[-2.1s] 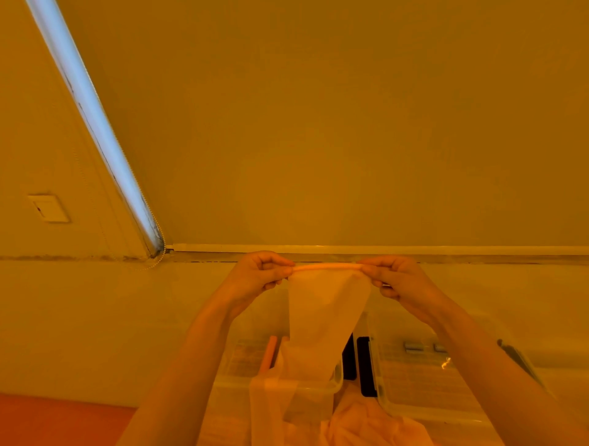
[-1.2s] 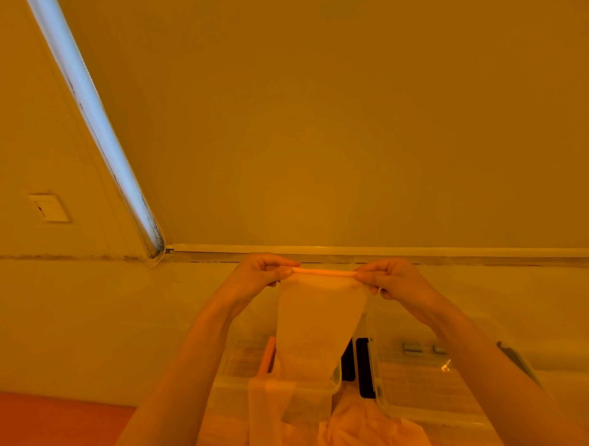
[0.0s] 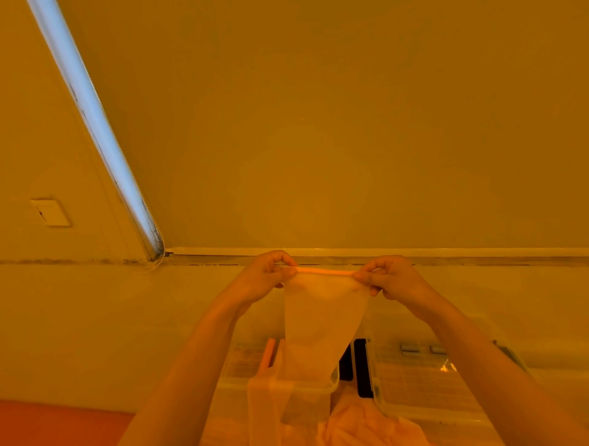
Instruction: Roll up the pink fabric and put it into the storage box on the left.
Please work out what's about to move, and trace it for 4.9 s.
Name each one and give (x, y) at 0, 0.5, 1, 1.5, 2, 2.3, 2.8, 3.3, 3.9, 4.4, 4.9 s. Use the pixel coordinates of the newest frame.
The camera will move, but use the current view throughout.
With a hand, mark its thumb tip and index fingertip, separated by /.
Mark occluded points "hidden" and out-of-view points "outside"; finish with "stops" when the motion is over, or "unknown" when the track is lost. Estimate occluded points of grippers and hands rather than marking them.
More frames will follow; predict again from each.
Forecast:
left hand: (296, 271)/(296, 270) (293, 262)/(302, 254) (295, 268)/(298, 263) (292, 266)/(303, 258) (296, 271)/(300, 263) (297, 263)/(303, 260) (298, 262)/(303, 253) (299, 261)/(302, 261) (298, 266)/(301, 253) (295, 263)/(303, 256) (288, 260)/(294, 261)
right hand: (355, 274)/(356, 278) (361, 268)/(353, 260) (357, 267)/(355, 263) (361, 268)/(351, 261) (356, 268)/(353, 263) (356, 267)/(357, 264) (357, 263)/(353, 259) (357, 265)/(356, 264) (358, 265)/(355, 257) (356, 269)/(353, 264) (351, 269)/(348, 259)

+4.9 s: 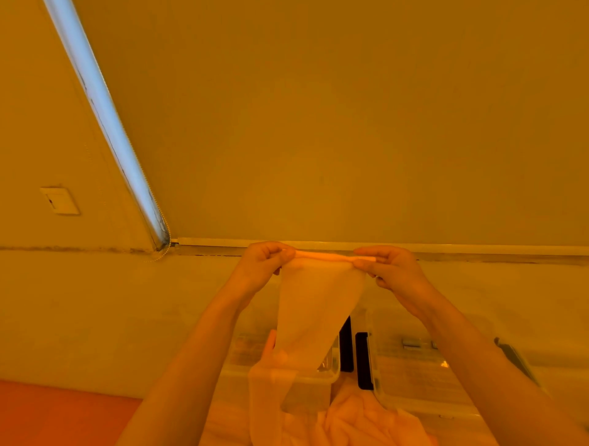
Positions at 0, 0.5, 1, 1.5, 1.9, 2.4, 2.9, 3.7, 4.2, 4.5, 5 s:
pink fabric strip: (316, 307) (312, 306) (311, 303) (307, 302) (337, 291) (341, 316) (332, 309) (333, 304) (333, 307) stops
left hand: (292, 251)/(297, 252) (291, 253)/(299, 250) (289, 246)/(292, 246) (290, 246)/(294, 244) (305, 223)/(315, 216) (305, 257)/(311, 247) (299, 240)/(304, 241) (305, 229)/(314, 217) (309, 238)/(315, 233) (311, 244)/(317, 235) (310, 249)/(314, 246)
right hand: (354, 261)/(352, 251) (356, 257)/(353, 254) (355, 251)/(349, 248) (355, 252)/(350, 249) (384, 223)/(382, 220) (368, 254)/(365, 242) (364, 243)/(361, 240) (374, 235)/(368, 227) (374, 243)/(368, 238) (374, 250)/(368, 243) (371, 256)/(366, 251)

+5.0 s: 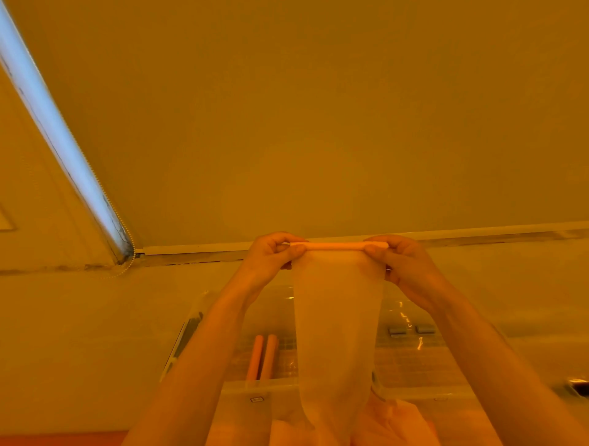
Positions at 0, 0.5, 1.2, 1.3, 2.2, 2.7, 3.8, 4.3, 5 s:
pink fabric strip: (337, 310) (329, 320) (329, 327) (330, 326) (334, 334) (332, 329) (331, 328) (334, 327) (327, 327)
left hand: (302, 247)/(307, 243) (294, 260)/(302, 254) (297, 268)/(303, 258) (299, 270)/(304, 259) (302, 265)/(310, 263) (304, 264)/(309, 259) (302, 267)/(309, 262) (301, 266)/(307, 259) (302, 271)/(306, 260)
right hand: (367, 248)/(361, 244) (363, 257)/(353, 255) (359, 267)/(351, 261) (360, 263)/(353, 263) (367, 268)/(360, 267) (369, 268)/(361, 261) (363, 267)/(357, 263) (361, 271)/(354, 264) (359, 275)/(354, 264)

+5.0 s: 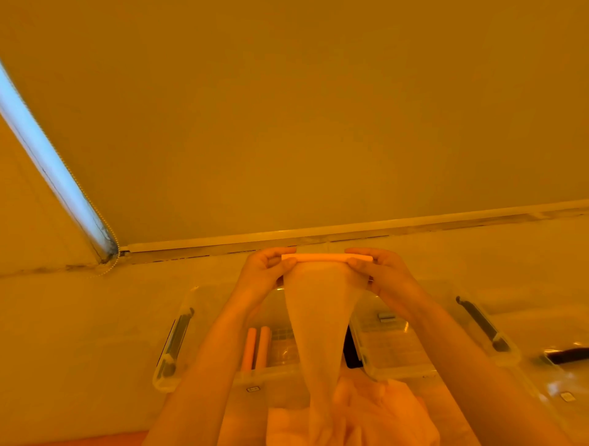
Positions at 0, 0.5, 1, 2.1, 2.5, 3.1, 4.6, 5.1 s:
pink fabric strip: (321, 313) (323, 313) (322, 315) (314, 314) (323, 310) (331, 303) (320, 316) (321, 316)
left hand: (294, 259)/(297, 248) (294, 257)/(300, 252) (293, 258)/(299, 254) (289, 259)/(295, 251) (286, 250)/(293, 243) (292, 239)/(299, 236) (292, 256)/(297, 249) (293, 257)/(301, 247)
right hand: (350, 260)/(344, 251) (350, 256)/(344, 254) (351, 261)/(345, 256) (345, 260)/(339, 252) (350, 249)/(342, 246) (359, 239)/(351, 237) (355, 257)/(347, 252) (358, 255)/(351, 248)

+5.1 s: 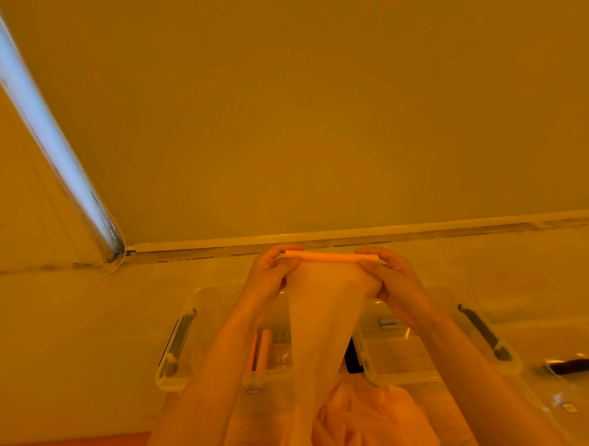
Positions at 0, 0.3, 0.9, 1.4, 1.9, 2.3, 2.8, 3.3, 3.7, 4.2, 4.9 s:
left hand: (297, 259)/(305, 250) (298, 256)/(304, 250) (290, 252)/(297, 250) (294, 253)/(301, 247) (296, 261)/(302, 252) (297, 260)/(303, 253) (295, 265)/(302, 257) (298, 264)/(305, 260) (292, 263)/(300, 261) (296, 260)/(302, 259) (293, 260)/(299, 254)
right hand: (361, 259)/(354, 252) (360, 256)/(352, 252) (354, 256)/(346, 256) (359, 257)/(352, 252) (359, 262)/(352, 253) (359, 266)/(350, 258) (358, 267)/(349, 261) (361, 269)/(352, 263) (360, 261)/(350, 260) (360, 264)/(350, 261) (360, 264)/(353, 256)

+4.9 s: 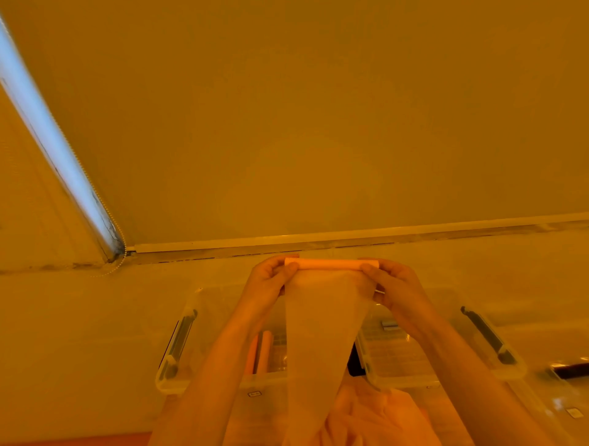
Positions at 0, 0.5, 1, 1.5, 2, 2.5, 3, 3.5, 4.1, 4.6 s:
pink fabric strip: (324, 325) (324, 327) (324, 327) (324, 329) (324, 327) (321, 326) (330, 328) (336, 329) (331, 330) (332, 338)
right hand: (364, 266)/(356, 258) (362, 270)/(353, 264) (363, 273)/(353, 266) (364, 272)/(355, 263) (360, 274)/(352, 265) (362, 274)/(352, 265) (365, 266)/(357, 260) (370, 270)/(359, 262) (369, 277)/(361, 267) (372, 276)/(362, 270)

